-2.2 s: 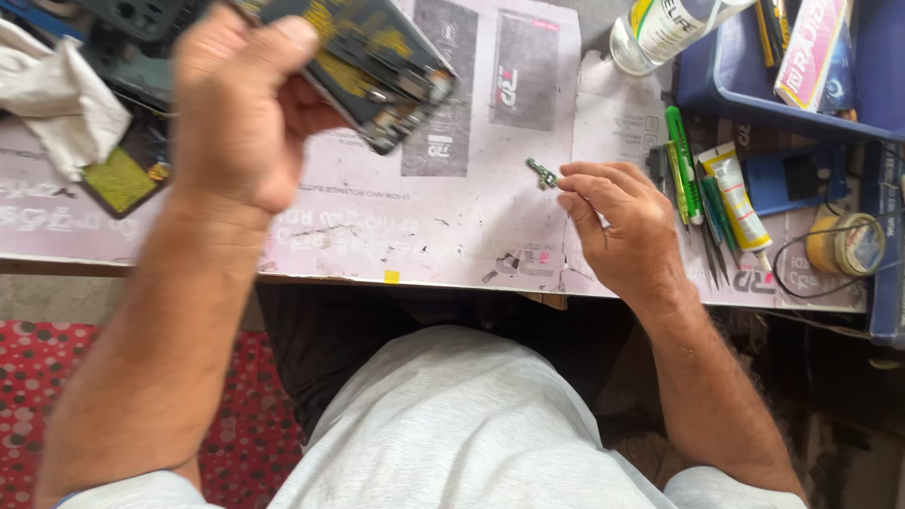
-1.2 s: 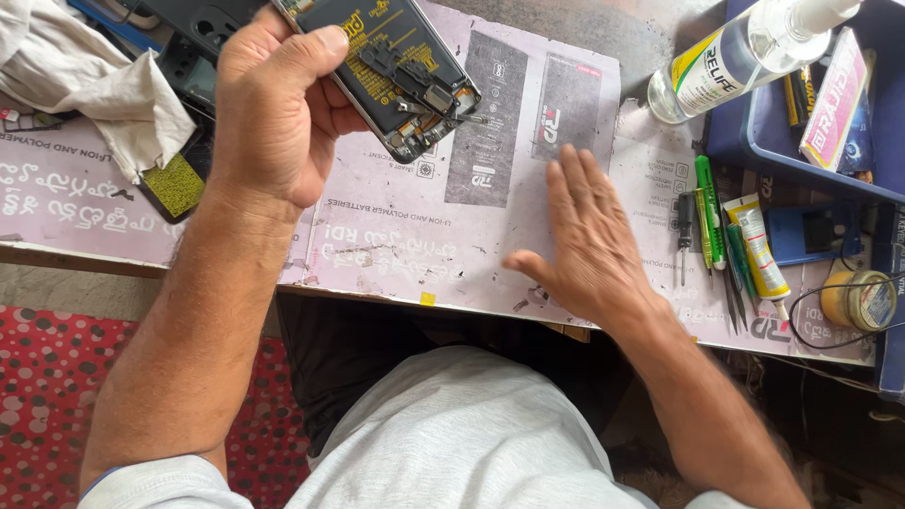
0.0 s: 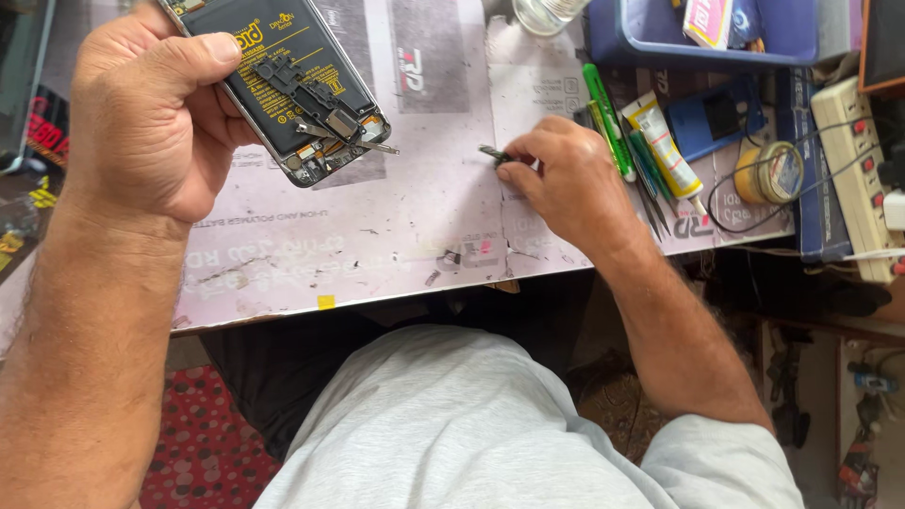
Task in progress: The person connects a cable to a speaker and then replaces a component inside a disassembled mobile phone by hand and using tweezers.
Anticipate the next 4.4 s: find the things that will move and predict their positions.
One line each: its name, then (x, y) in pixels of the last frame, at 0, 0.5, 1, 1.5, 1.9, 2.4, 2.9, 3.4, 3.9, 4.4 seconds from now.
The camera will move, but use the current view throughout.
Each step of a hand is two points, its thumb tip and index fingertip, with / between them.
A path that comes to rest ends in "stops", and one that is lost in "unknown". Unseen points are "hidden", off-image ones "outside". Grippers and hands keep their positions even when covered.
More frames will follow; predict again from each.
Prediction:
opened smartphone with exposed battery: (271, 64) (302, 61) (308, 63) (322, 80) (321, 86) (327, 89) (330, 92) (322, 86) (303, 67) (378, 163)
small green circuit board: (496, 154) (518, 137) (484, 163) stops
black plastic speaker module: (305, 96) (330, 103) (343, 114) (351, 136) (355, 141) (353, 145) (457, 97) (425, 115) stops
thin metal bracket strip: (348, 140) (363, 144) (375, 155) (377, 176) (381, 176) (392, 184) (404, 191) (424, 172) (420, 169) hidden
left hand: (212, 45)/(245, 25) (250, 58)/(275, 44) (270, 53)/(297, 33) (287, 77)/(316, 58) (300, 87)/(322, 66) (307, 92)/(330, 69) (303, 90)/(328, 75) (307, 93)/(320, 61) (328, 111)/(316, 53) (337, 148)/(350, 143)
right hand: (501, 174)/(509, 159) (538, 139)/(540, 137) (504, 174)/(506, 162) (471, 166)/(473, 147) (413, 172)/(419, 143) (384, 180)/(400, 158) (477, 124)/(483, 109) (447, 166)/(448, 148) (419, 178)/(427, 153) (437, 135)/(430, 118)

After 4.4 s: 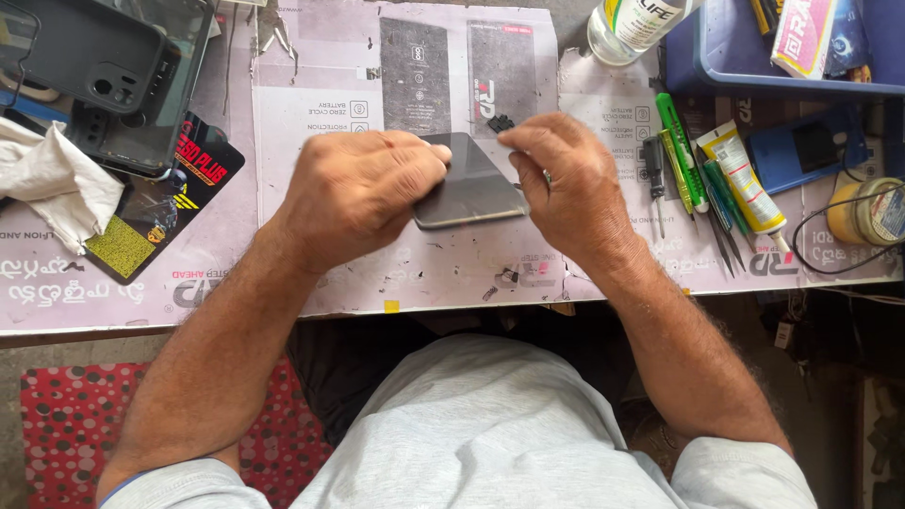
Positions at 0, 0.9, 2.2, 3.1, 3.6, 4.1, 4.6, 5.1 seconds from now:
opened smartphone with exposed battery: (460, 181) (277, 57) (371, 99) (473, 192) (467, 193) (475, 204) stops
black plastic speaker module: (502, 126) (502, 126) (512, 151) (552, 134) stops
left hand: (424, 168)/(438, 164) (287, 67)/(264, 47) (371, 119)/(347, 41) (466, 211)/(450, 87) (464, 209)/(437, 94) (461, 218)/(439, 108) (463, 217)/(448, 115) (471, 194)/(479, 153)
right hand: (512, 154)/(506, 139) (489, 202)/(499, 171) (500, 183)/(518, 135) (556, 148)/(574, 141) (554, 163)/(578, 151) (566, 146)/(564, 131) (573, 154)/(572, 141) (573, 181)/(573, 156)

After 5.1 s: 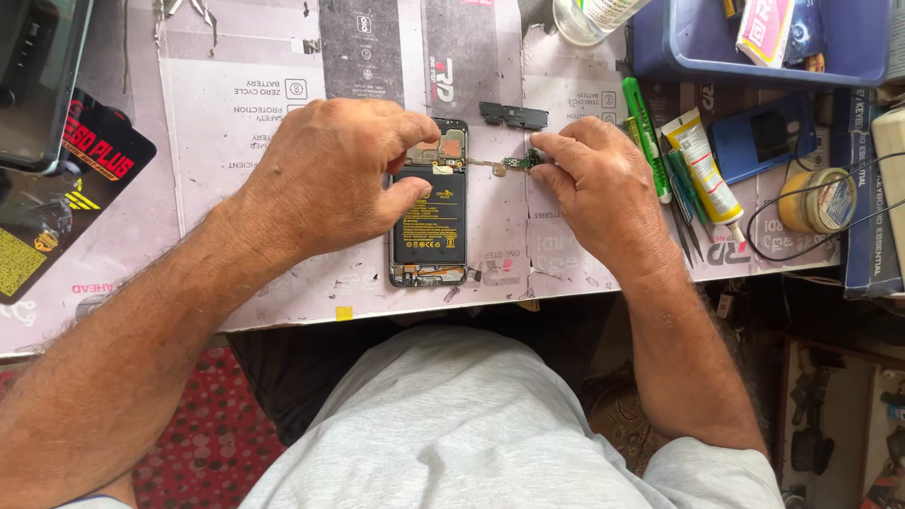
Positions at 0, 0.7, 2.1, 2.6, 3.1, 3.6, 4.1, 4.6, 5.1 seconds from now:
small green circuit board: (523, 161) (530, 166) (502, 210) (510, 242) (510, 228) (508, 225) (495, 242) (486, 240) (455, 264)
left hand: (421, 188)/(429, 140) (422, 179)/(430, 139) (412, 186)/(436, 161) (396, 268)/(439, 216) (397, 267)/(431, 210) (408, 266)/(427, 203) (405, 264)/(431, 201) (405, 257)/(431, 202) (408, 254)/(437, 194)
right hand: (536, 169)/(537, 141) (540, 174)/(547, 152) (512, 220)/(522, 203) (520, 254)/(523, 232) (521, 240)/(525, 216) (521, 239)/(523, 216) (516, 253)/(515, 228) (504, 254)/(500, 225) (473, 279)/(469, 255)

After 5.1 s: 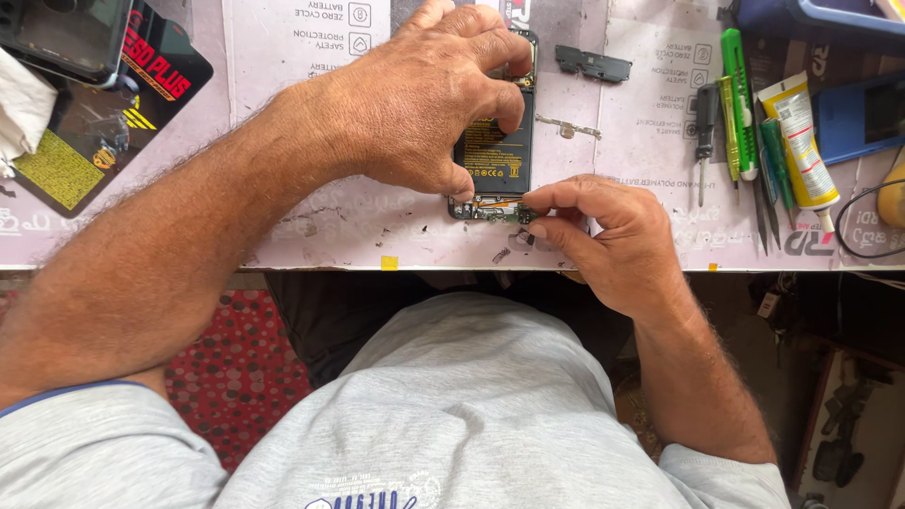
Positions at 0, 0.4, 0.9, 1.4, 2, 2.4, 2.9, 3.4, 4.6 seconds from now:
small green circuit board: (509, 213) (516, 207) (586, 184) (577, 174) stops
dark metal tweezers: (765, 205) (765, 205) (765, 205) (765, 205) (765, 205) (779, 191) (800, 174) (620, 197) (629, 183)
left hand: (463, 194)/(506, 130) (469, 193)/(507, 128) (471, 195)/(515, 123) (471, 185)/(523, 129) (479, 172)/(517, 117) (478, 168)/(519, 113) (488, 157)/(535, 105) (473, 151)/(502, 115) (471, 163)/(506, 114)
right hand: (530, 231)/(531, 204) (538, 222)/(540, 192) (603, 199)/(610, 169) (677, 144)/(697, 119) (863, 174)/(887, 151) (785, 225)/(817, 210) (807, 243)/(821, 202) (587, 204)/(617, 183) (570, 151)/(608, 153)

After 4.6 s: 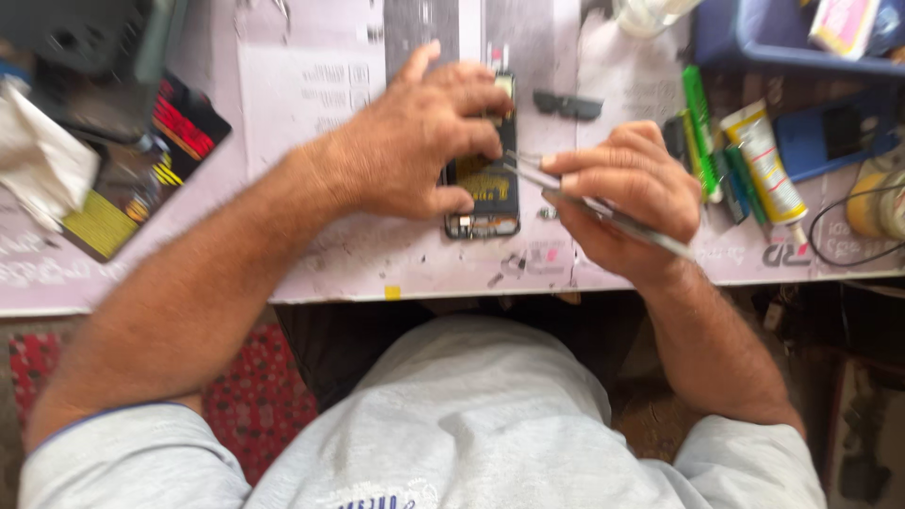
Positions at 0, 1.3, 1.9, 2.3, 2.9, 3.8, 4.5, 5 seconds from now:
dark metal tweezers: (601, 209) (596, 136) (603, 126) (615, 216) (552, 269) (606, 254) (595, 260) (590, 256)
left hand: (460, 206)/(487, 161) (464, 202)/(490, 152) (466, 206)/(492, 155) (464, 212)/(491, 166) (468, 212)/(489, 166) (468, 207)/(489, 164) (472, 227)/(517, 183) (472, 223)/(526, 155)
right hand: (542, 188)/(572, 187) (569, 142)/(589, 121) (566, 133)/(593, 108) (564, 215)/(585, 194) (525, 262)/(538, 257) (572, 241)/(593, 237) (573, 254)/(593, 245) (569, 252)/(586, 245)

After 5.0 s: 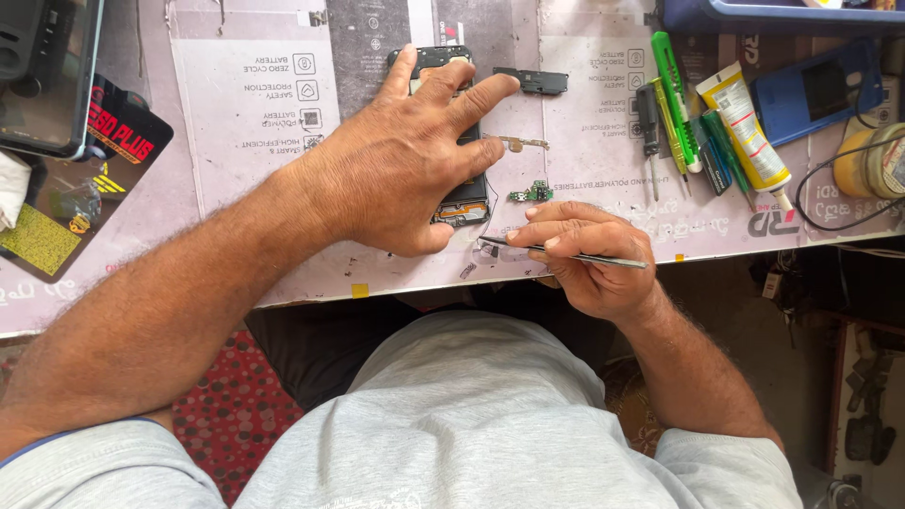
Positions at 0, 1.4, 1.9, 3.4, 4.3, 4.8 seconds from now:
small green circuit board: (530, 194) (530, 194) (530, 194) (554, 210) (506, 182) (506, 184)
dark metal tweezers: (563, 252) (550, 246) (600, 247) (601, 185) (568, 170) (565, 177)
left hand: (438, 220)/(492, 147) (442, 172)/(503, 162) (451, 158)/(481, 161) (459, 189)/(485, 174) (474, 187)/(491, 175) (470, 192)/(487, 180)
right hand: (537, 250)/(554, 243) (524, 245)/(536, 240) (576, 256)/(596, 236) (564, 223)/(575, 199) (515, 208)/(523, 163) (508, 207)/(517, 170)

